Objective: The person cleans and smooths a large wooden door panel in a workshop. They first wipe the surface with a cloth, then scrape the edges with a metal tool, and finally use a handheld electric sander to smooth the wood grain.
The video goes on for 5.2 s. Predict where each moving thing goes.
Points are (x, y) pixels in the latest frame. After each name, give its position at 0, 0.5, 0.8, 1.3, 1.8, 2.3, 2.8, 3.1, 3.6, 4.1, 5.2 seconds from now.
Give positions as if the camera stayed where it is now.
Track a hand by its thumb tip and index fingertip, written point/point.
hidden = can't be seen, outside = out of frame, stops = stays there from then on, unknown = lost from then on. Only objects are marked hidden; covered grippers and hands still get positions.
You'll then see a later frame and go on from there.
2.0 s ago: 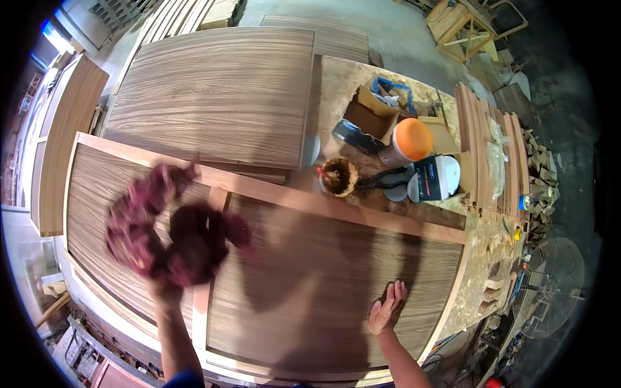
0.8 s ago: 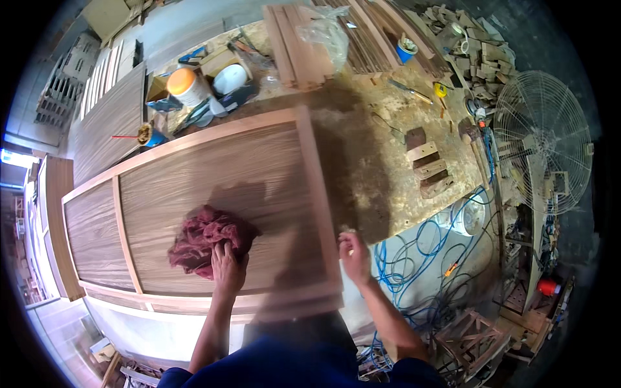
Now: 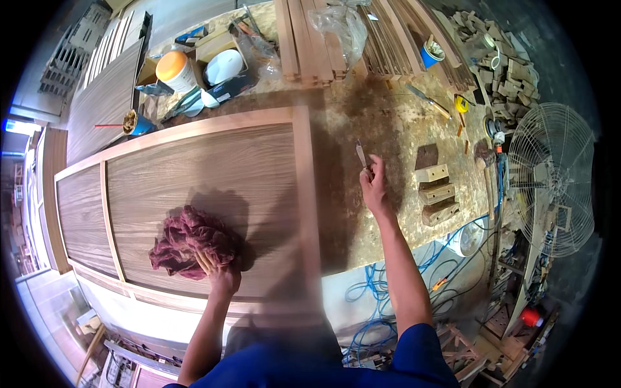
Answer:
maroon cloth rag: (194, 242) (197, 241) (192, 239) (169, 200) (176, 202) (186, 199) (162, 201) (176, 220) (116, 264) stops
large framed wooden door panel: (170, 206) (170, 206) (170, 206) (170, 206) (170, 206) (170, 206) (170, 206) (170, 206) (168, 206) (167, 216) (178, 247)
narrow wooden-handled scraper: (362, 157) (384, 148) (340, 146) (340, 146) (340, 146) (340, 146) hidden hidden hidden hidden hidden
dark cardboard box of sanding discs: (221, 71) (221, 71) (221, 71) (221, 71) (262, 45) (245, 78) (228, 85) stops
left hand: (237, 260)/(219, 244) (249, 261)/(229, 242) (238, 256)/(224, 240) (216, 215)/(198, 204) (220, 221)/(202, 211) (228, 218)/(212, 206) (222, 208)/(205, 192) (186, 286)/(183, 272) (103, 265)/(109, 268) (104, 267)/(107, 274) (131, 315)/(132, 319)
right hand: (365, 171)/(369, 161) (382, 167)/(386, 148) (322, 166)/(325, 147) (218, 93)/(225, 79) (275, 51)/(285, 53) (258, 100)/(264, 96) (202, 190)/(206, 169) (224, 211)/(218, 199) (115, 210)/(113, 202) (109, 157)/(110, 147) (107, 193)/(102, 184)

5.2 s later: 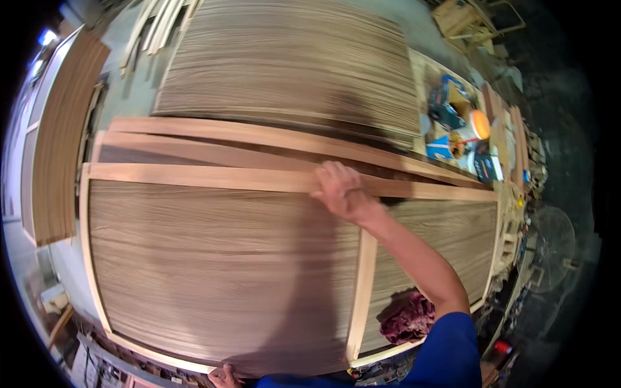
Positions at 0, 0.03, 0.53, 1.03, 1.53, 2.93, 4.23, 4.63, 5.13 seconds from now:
maroon cloth rag: (408, 317) (408, 317) (408, 317) (431, 313) (432, 350) (454, 337) (466, 346) (446, 362) (432, 354)
large framed wooden door panel: (374, 276) (372, 276) (352, 249) (340, 233) (331, 214) stops
left hand: (230, 365)/(225, 368) (228, 364)/(224, 367) (198, 319)/(207, 323) (197, 304)/(197, 306) (227, 331)/(230, 322) (442, 325)/(441, 316) (454, 347)/(451, 341) (431, 364)/(428, 358) (424, 356)/(422, 351)
right hand: (316, 195)/(322, 177) (316, 193)/(322, 175) (316, 147)/(325, 136) (384, 286)/(408, 270) (395, 312)/(403, 307) (481, 320)/(481, 318) (490, 269)/(492, 260) (477, 288)/(476, 284) (427, 302)/(425, 300)

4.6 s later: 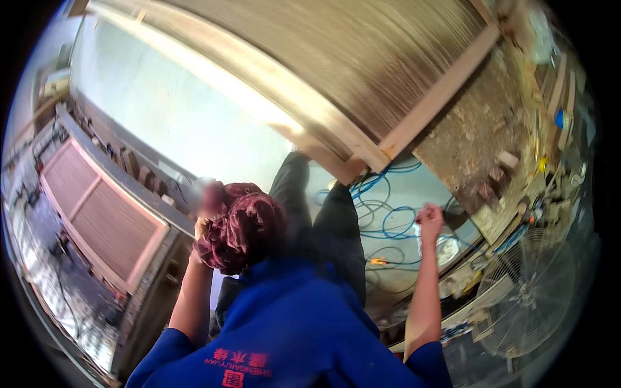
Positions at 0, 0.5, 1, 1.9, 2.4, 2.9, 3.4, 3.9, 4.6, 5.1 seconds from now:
maroon cloth rag: (240, 227) (288, 238) (322, 225) (290, 226) (297, 191) (291, 136) (309, 135) (312, 147) (436, 59) outside
wide metal putty knife: hidden (324, 133) (342, 122) (395, 150) (376, 177) (396, 172) (468, 143) (481, 39) (509, 86) (505, 86)
left hand: (219, 200)/(230, 189) (272, 236)/(278, 228) (318, 225)/(323, 220) (287, 222)/(291, 212) (294, 182)/(299, 171) (315, 140)/(315, 130) (374, 171)/(373, 166) (380, 169)/(376, 165) (446, 55)/(442, 47) (480, 27)/(480, 18)
right hand: (421, 210)/(424, 204) (346, 184)/(346, 181) (352, 132)/(355, 125) (388, 183)/(395, 154) (374, 212)/(383, 180) (378, 227)/(389, 201) (444, 181)/(455, 158) (485, 49)/(485, 38) (491, 100)/(503, 87) (485, 101)/(499, 90)

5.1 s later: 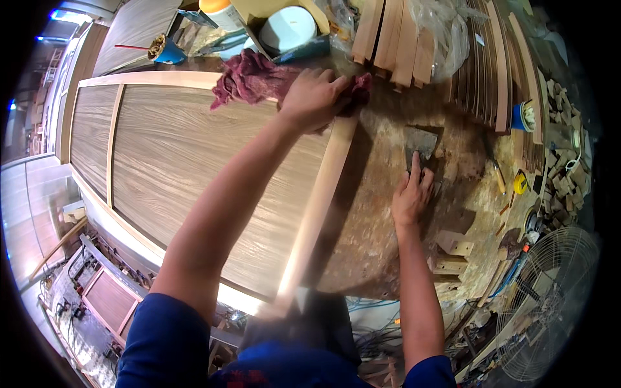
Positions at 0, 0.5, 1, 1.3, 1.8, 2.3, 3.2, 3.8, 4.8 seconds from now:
maroon cloth rag: (272, 82) (266, 80) (259, 111) (158, 322) (156, 321) (120, 292) (106, 217) (109, 246) (97, 236)
wide metal putty knife: (419, 145) (419, 147) (424, 143) (355, 203) (167, 324) (127, 248) (123, 207) (121, 221) (110, 205)
left hand: (346, 99)/(343, 84) (343, 103)/(341, 81) (271, 100)/(271, 84) (160, 319)/(162, 298) (159, 324)/(160, 323) (112, 289)/(115, 287) (123, 210)/(123, 209) (112, 243)/(112, 246) (99, 230)/(101, 229)
right hand: (406, 176)/(417, 153) (405, 179)/(416, 155) (412, 174)/(420, 153) (354, 241)/(367, 216) (174, 340)/(171, 323) (132, 265)/(129, 252) (121, 227)/(123, 210) (121, 233)/(120, 222) (112, 223)/(109, 206)

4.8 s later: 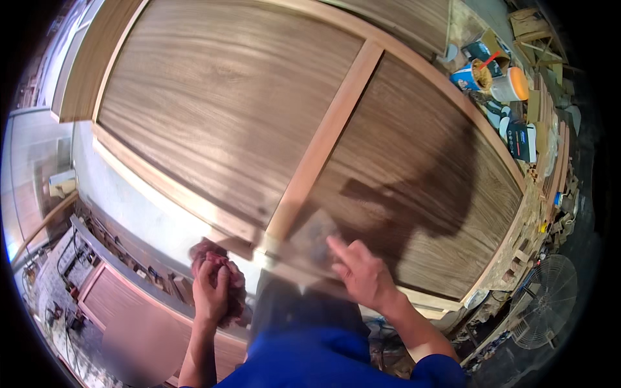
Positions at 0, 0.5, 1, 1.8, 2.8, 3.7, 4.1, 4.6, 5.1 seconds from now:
maroon cloth rag: (218, 279) (257, 194) (289, 114) (301, 34) (154, 233) (106, 135) (103, 134) (97, 141) (83, 156)
wide metal putty knife: (318, 238) (396, 63) (418, 36) (408, 147) (194, 271) (107, 173) (100, 162) (98, 157) (90, 140)
left hand: (225, 271)/(224, 266) (318, 176)/(307, 170) (356, 82)/(350, 75) (369, 58)/(363, 54) (175, 271)/(171, 266) (113, 134)/(106, 124) (108, 131)/(103, 124) (97, 127)/(98, 130) (79, 147)/(86, 147)
right hand: (334, 270)/(330, 242) (404, 84)/(401, 64) (419, 59)/(421, 40) (398, 170)/(409, 151) (215, 295)/(196, 282) (108, 189)/(107, 172) (97, 181)/(100, 164) (98, 176)/(96, 158) (95, 153)/(90, 143)

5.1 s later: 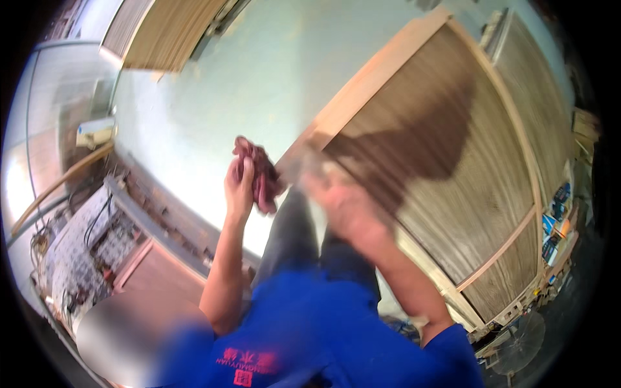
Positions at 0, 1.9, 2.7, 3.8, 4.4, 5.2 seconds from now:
maroon cloth rag: (259, 175) (291, 49) (244, 202) (414, 351) (446, 346) (442, 350)
wide metal putty knife: (306, 167) (383, 197) (385, 265) hidden (461, 347) (469, 331)
left hand: (254, 160)/(256, 156) (300, 38)/(290, 38) (295, 227)/(299, 215) (420, 347)/(415, 346) (449, 346)/(449, 341) (447, 345)/(448, 339)
right hand: (326, 196)/(308, 173) (370, 219)/(389, 204) (369, 276)/(386, 262) (413, 356)/(413, 351) (459, 350)/(461, 344) (464, 337)/(470, 330)

